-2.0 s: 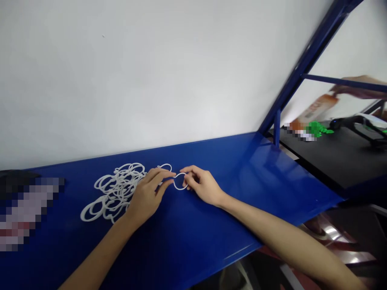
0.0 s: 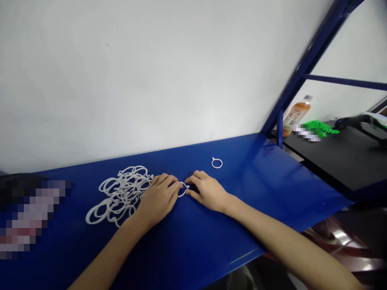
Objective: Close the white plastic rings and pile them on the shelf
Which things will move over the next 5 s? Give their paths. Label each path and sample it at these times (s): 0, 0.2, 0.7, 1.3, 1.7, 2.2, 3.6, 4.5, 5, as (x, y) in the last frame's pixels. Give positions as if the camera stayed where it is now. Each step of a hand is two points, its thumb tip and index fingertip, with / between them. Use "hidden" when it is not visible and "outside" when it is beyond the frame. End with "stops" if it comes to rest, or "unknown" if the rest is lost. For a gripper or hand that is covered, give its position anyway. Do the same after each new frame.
white plastic ring: (181, 189) (183, 190) (176, 185) (190, 188) (187, 196) (190, 187) (217, 159) stops
white plastic ring: hidden hidden hidden hidden hidden hidden (181, 189) (187, 202) (217, 155)
left hand: (178, 188)/(182, 189) (184, 192)/(185, 185) (186, 190)/(178, 178) (181, 186)/(179, 188) (179, 185)/(178, 190) (175, 186)/(170, 179) (181, 189)/(176, 188) (180, 189)/(180, 190) (148, 179)/(154, 177)
right hand: (186, 192)/(186, 185) (188, 188)/(187, 186) (184, 185)/(186, 192) (189, 181)/(183, 181) (186, 191)/(181, 192) (194, 181)/(183, 179) (185, 194)/(182, 188) (186, 196)/(181, 197) (221, 153)/(218, 151)

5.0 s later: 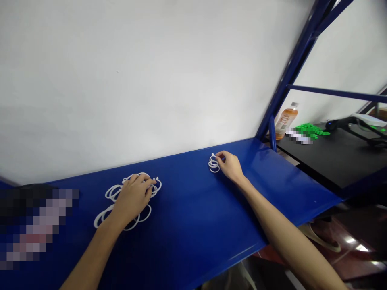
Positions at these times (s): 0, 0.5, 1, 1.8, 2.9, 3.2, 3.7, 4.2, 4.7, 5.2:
white plastic ring: (215, 160) (218, 163) (221, 165) stops
white plastic ring: (155, 185) (163, 184) (184, 190) (185, 187) (185, 195) (188, 193) (186, 190) (183, 194) (184, 203) (219, 160)
white plastic ring: hidden hidden hidden (179, 196) (163, 185) (168, 189) (168, 194) stops
left hand: (151, 185)/(156, 183) (166, 186)/(166, 188) (185, 198)/(183, 198) (184, 199)/(180, 178) (167, 177)/(163, 178) (173, 189)/(173, 179) (178, 190)/(178, 189) (178, 188)/(175, 185) (179, 190)/(177, 195) (172, 199)/(169, 192)
right hand: (217, 158)/(216, 156) (211, 158)/(210, 156) (185, 188)/(185, 191) (188, 183)/(187, 185) (186, 191)/(181, 190) (188, 186)/(183, 185) (186, 187)/(184, 185) (186, 188)/(182, 188) (185, 197)/(179, 200) (222, 156)/(220, 153)

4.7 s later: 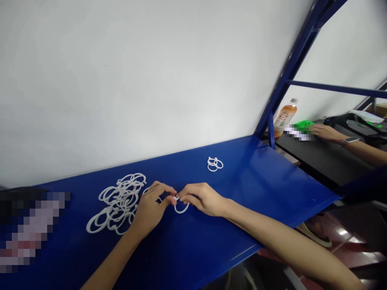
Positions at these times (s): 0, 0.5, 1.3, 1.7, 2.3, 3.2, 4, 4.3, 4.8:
white plastic ring: (181, 205) (217, 158) (215, 160) (215, 160) (215, 160) (215, 160) hidden hidden hidden
white plastic ring: (166, 195) (167, 196) (185, 192) (186, 194) (183, 198) (185, 208) (206, 153) (210, 157) (210, 156)
white plastic ring: (149, 196) (149, 196) (149, 196) (149, 196) (149, 196) (149, 196) (151, 195) (159, 193) (172, 190)
left hand: (176, 192)/(174, 196) (169, 200)/(166, 192) (176, 197)/(179, 189) (180, 195)/(179, 186) (175, 191)/(169, 197) (176, 198)/(178, 206) (166, 188)/(160, 184) (165, 193)/(166, 188) (173, 197)/(176, 187)
right hand: (181, 199)/(176, 201) (220, 154)/(218, 152) (184, 185)/(181, 183) (183, 188)/(182, 190) (181, 192)/(180, 191) (183, 201)/(181, 206) (211, 154)/(208, 155) (218, 154)/(213, 157) (218, 154)/(214, 155)

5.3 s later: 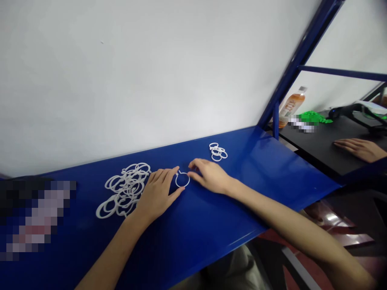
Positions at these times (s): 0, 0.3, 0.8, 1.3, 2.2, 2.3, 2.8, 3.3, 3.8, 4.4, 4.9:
white plastic ring: (183, 179) (189, 184) (189, 192) (186, 187) (215, 154) (214, 155) hidden hidden hidden hidden hidden
white plastic ring: hidden hidden hidden hidden hidden hidden hidden (182, 175) (185, 176) (190, 173) (193, 175)
white plastic ring: hidden hidden hidden hidden hidden hidden hidden (179, 175) (179, 177) (181, 177) (191, 179)
left hand: (182, 185)/(178, 168) (186, 187)/(184, 175) (180, 184)/(182, 189) (181, 184)/(184, 185) (153, 174)/(152, 172) (153, 175)/(153, 172) (155, 173)/(158, 167) (176, 176)/(175, 173) (180, 180)/(180, 178) (176, 179)/(177, 172) (183, 186)/(186, 179)
right hand: (189, 173)/(190, 169) (189, 178)/(188, 179) (188, 186)/(185, 189) (186, 186)/(185, 186) (212, 153)/(210, 151) (212, 152)/(210, 151) (205, 159)/(203, 158) (189, 182)/(181, 171) (191, 176)/(187, 171) (195, 172)/(194, 171) (194, 171)/(193, 171)

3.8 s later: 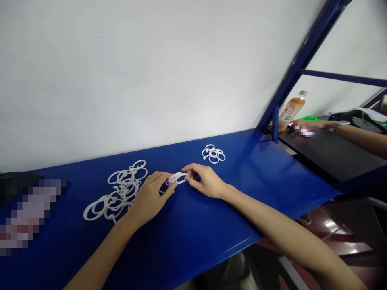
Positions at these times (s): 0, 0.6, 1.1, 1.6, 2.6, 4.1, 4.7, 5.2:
white plastic ring: (180, 177) (185, 175) (189, 177) (191, 174) (186, 193) (188, 183) (212, 157) (212, 156)
white plastic ring: (174, 178) (176, 178) (186, 181) (178, 178) stops
left hand: (175, 182)/(175, 180) (171, 181)/(172, 173) (178, 188)/(181, 180) (172, 183)/(172, 181) (177, 185)/(181, 180) (181, 189)/(181, 187) (179, 188)/(180, 179) (177, 187)/(179, 186)
right hand: (186, 178)/(182, 172) (191, 174)/(190, 172) (189, 173)/(189, 172) (193, 169)/(192, 169) (184, 188)/(183, 188) (186, 185)/(184, 182) (209, 156)/(208, 157) (210, 157)/(210, 157)

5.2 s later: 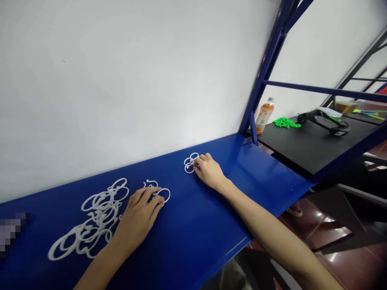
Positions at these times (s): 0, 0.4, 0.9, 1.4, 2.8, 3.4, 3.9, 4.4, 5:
white plastic ring: (164, 195) (164, 195) (173, 198) (170, 208) (199, 164) (198, 165) hidden hidden hidden
white plastic ring: (151, 186) (151, 186) (151, 186) (151, 186) (151, 186) (143, 187) (159, 194) (162, 200) (167, 199)
white plastic ring: hidden hidden hidden hidden hidden (139, 187) (143, 195) stops
left hand: (161, 203)/(164, 201) (161, 202)/(166, 199) (161, 201)/(165, 188) (160, 202)/(166, 195) (146, 196)/(144, 196) (145, 193)/(141, 195) (160, 201)/(159, 203) (165, 205)/(164, 189) (166, 205)/(162, 198)
right hand: (195, 166)/(195, 166) (181, 177)/(181, 175) (175, 192)/(172, 191) (170, 203)/(171, 205) (198, 162)/(199, 162) (196, 161)/(197, 162) (168, 198)/(162, 187) (170, 201)/(165, 197) (171, 197)/(166, 189)

